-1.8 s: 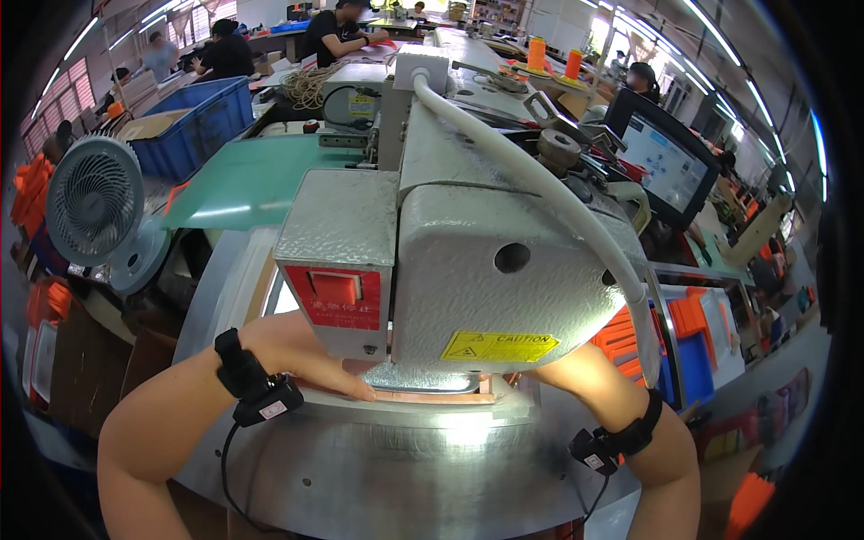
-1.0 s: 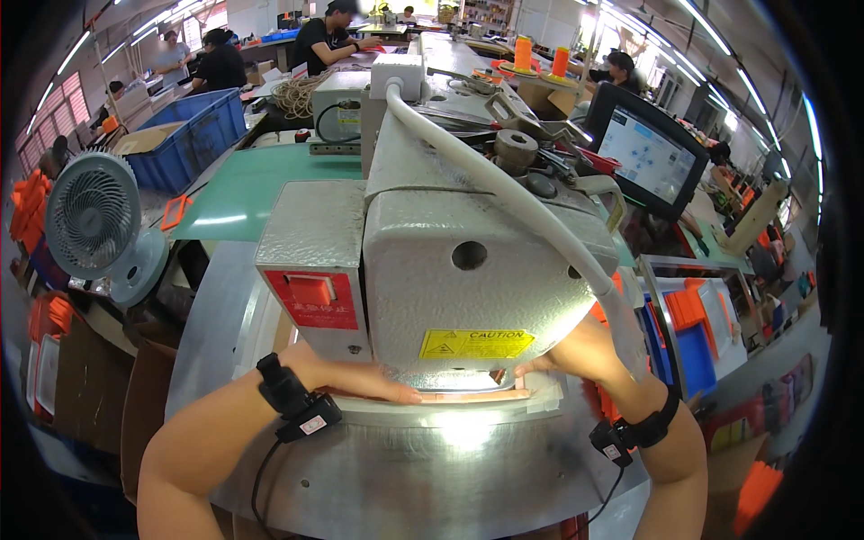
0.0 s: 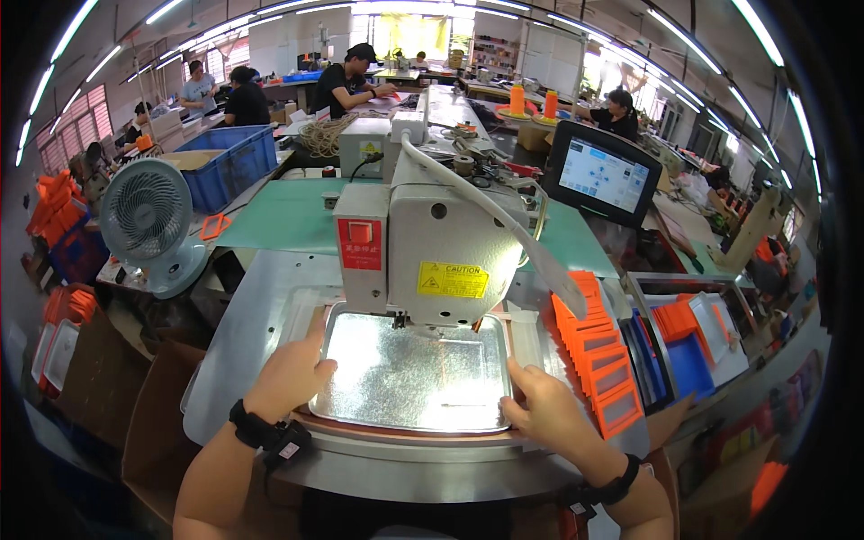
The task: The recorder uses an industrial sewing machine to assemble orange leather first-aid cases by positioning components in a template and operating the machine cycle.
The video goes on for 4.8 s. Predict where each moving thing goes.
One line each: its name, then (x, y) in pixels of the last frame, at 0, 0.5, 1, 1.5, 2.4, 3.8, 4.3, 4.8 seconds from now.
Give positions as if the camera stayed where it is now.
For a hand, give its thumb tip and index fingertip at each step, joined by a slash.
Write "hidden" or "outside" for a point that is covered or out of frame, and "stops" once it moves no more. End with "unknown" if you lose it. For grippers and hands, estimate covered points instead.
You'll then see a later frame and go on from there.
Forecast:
orange first-aid case shell with silver lining: (416, 371) (366, 374) (248, 384) (233, 321) (259, 311) (148, 388) (143, 396) (143, 399)
left hand: (334, 366)/(324, 326) (269, 403)/(269, 349) (233, 434)/(232, 415) (217, 388)/(227, 360) (265, 378)/(247, 353) (188, 392)/(219, 363) stops
right hand: (507, 404)/(512, 366) (468, 395)/(461, 362) (417, 423)/(398, 389) (492, 328)/(495, 336) (495, 325)/(496, 329) unknown

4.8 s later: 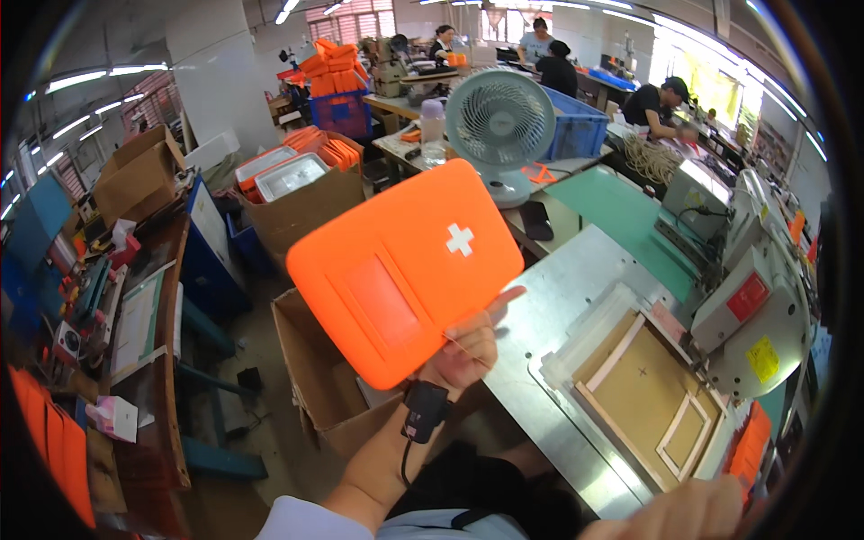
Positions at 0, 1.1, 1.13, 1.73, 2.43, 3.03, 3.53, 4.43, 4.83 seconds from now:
orange first-aid case shell with silver lining: (406, 271) (435, 300) (433, 297) hidden hidden (497, 292) stops
orange-framed clear window pocket: hidden hidden hidden (720, 530) (720, 533) (696, 476) (704, 442) (679, 438) (681, 438)
left hand: (468, 297)/(518, 291) (402, 310)/(403, 310) (393, 300)/(395, 298) (635, 478)/(667, 449) (619, 396)/(655, 365) (670, 450)/(666, 447) (668, 428)/(677, 418) (637, 433)/(666, 414) (641, 434)/(671, 415)

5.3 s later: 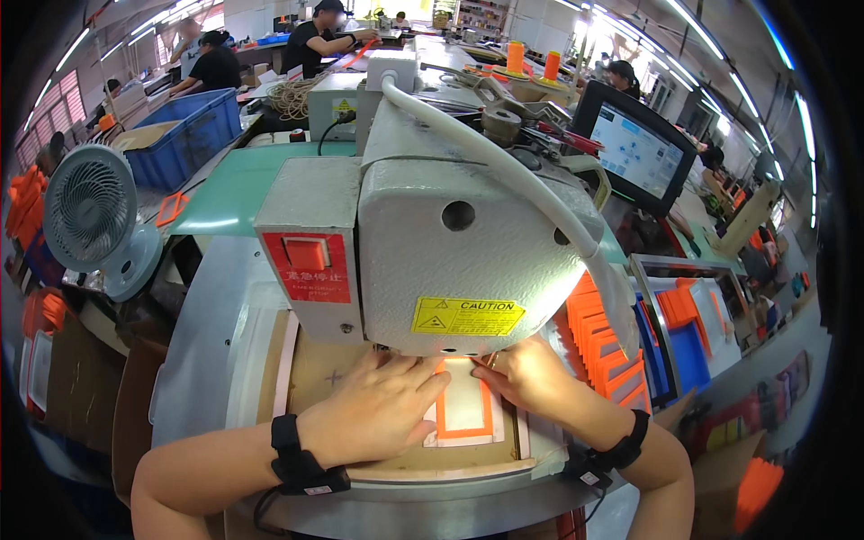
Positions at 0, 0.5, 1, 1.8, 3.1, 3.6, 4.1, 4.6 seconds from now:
orange-framed clear window pocket: (463, 398) (462, 402) (462, 394) (458, 385) (458, 392) (462, 386) (461, 389) (458, 376)
orange first-aid case shell with silver lining: hidden hidden hidden (613, 535) (613, 535) (624, 529) (614, 513) (708, 489)
left hand: (428, 422)/(440, 379) (429, 418)/(438, 385) (422, 418)/(446, 372) (449, 437)/(479, 412) (404, 451)/(442, 423) (422, 421)/(445, 382) (397, 441)/(434, 390) (418, 476)/(463, 443)
right hand: (478, 371)/(478, 364) (490, 387)/(480, 367) (494, 381)/(480, 358) (494, 389)/(489, 383) (488, 421)/(484, 378) (652, 493)/(663, 471) outside/(583, 538) (711, 524)/(709, 523)

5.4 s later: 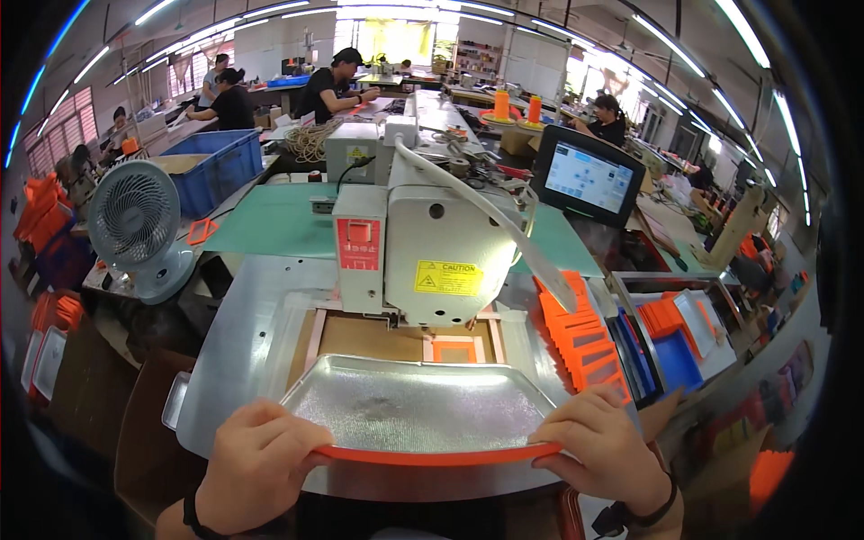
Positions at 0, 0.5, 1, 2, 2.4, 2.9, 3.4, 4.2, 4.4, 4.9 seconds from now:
orange first-aid case shell with silver lining: (425, 409) (410, 365) (405, 375) (405, 382) (411, 378) (415, 377) (413, 382) (413, 381) stops
left hand: (335, 459)/(328, 442) (333, 415)/(339, 399) (331, 429)/(343, 421) (368, 423)/(399, 362) (371, 445)/(402, 374) (361, 449)/(392, 376) (361, 456)/(394, 381) (393, 445)/(430, 387) (395, 445)/(433, 388) (386, 448)/(431, 390)
right hand: (532, 469)/(537, 441) (507, 416)/(503, 397) (497, 432)/(498, 418) (501, 433)/(500, 427) (500, 434)/(502, 430) (507, 365)/(492, 360) (497, 382)/(493, 371) (506, 410)/(500, 352) (508, 417)/(501, 357) (503, 420)/(496, 358)

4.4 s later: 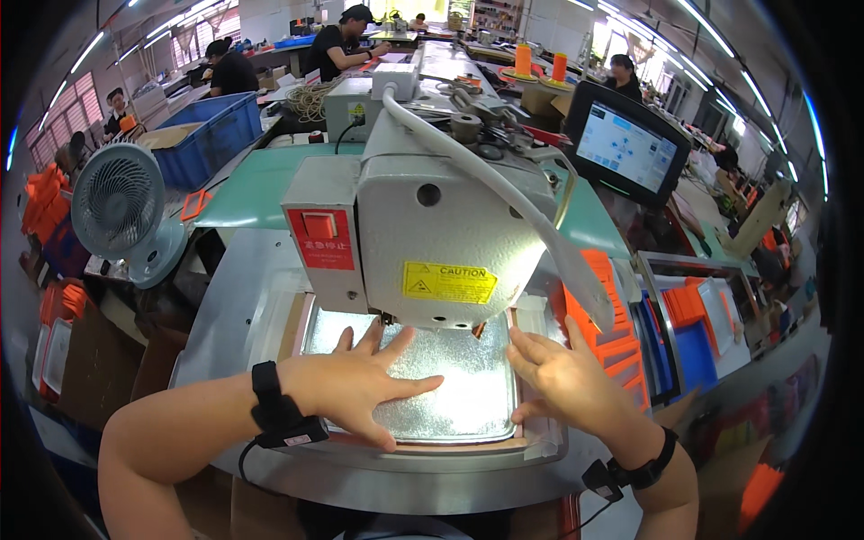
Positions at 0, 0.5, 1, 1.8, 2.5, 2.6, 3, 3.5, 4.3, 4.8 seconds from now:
orange first-aid case shell with silver lining: (412, 375) (404, 375) (408, 374) (368, 360) (385, 347) (384, 346) (418, 352) (423, 348) (409, 365) (364, 377)
left hand: (389, 449)/(434, 385) (378, 451)/(432, 388) (385, 452)/(436, 387) (337, 434)/(390, 374) (345, 376)/(368, 329) (348, 371)/(366, 328) (380, 372)/(383, 334) (390, 374)/(388, 338) (352, 373)/(342, 309) (262, 372)/(250, 320)
right hand: (515, 421)/(513, 353) (509, 425)/(507, 354) (513, 427)/(510, 356) (468, 419)/(474, 350) (469, 352)/(476, 313) (472, 349)/(476, 302) (494, 347)/(485, 274) (501, 356)/(487, 272) (506, 398)/(523, 354) (473, 384)/(481, 357)

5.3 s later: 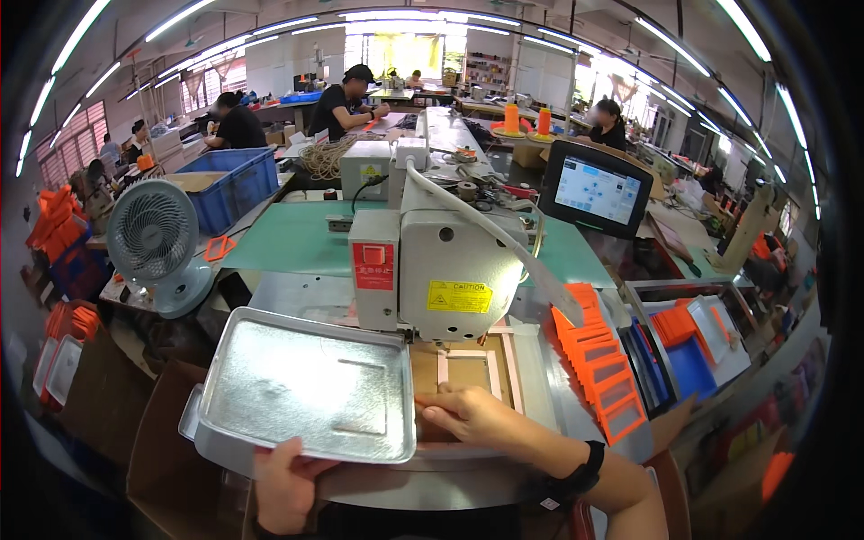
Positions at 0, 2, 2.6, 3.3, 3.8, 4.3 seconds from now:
orange-framed clear window pocket: hidden hidden (141, 438) (138, 468) hidden hidden
orange first-aid case shell with silver lining: (311, 386) (229, 353) (142, 422) (135, 439) (164, 424) (224, 412)
left hand: (296, 444)/(285, 413) (242, 409)/(241, 388) (175, 415)/(205, 392) (171, 430)/(186, 407) (151, 451)/(135, 453) (185, 417)/(177, 415)
right hand: (426, 419)/(418, 397) (437, 445)/(419, 427) (468, 488)/(446, 479) (462, 479)/(450, 476) (459, 482)/(445, 477) (453, 490)/(443, 485)

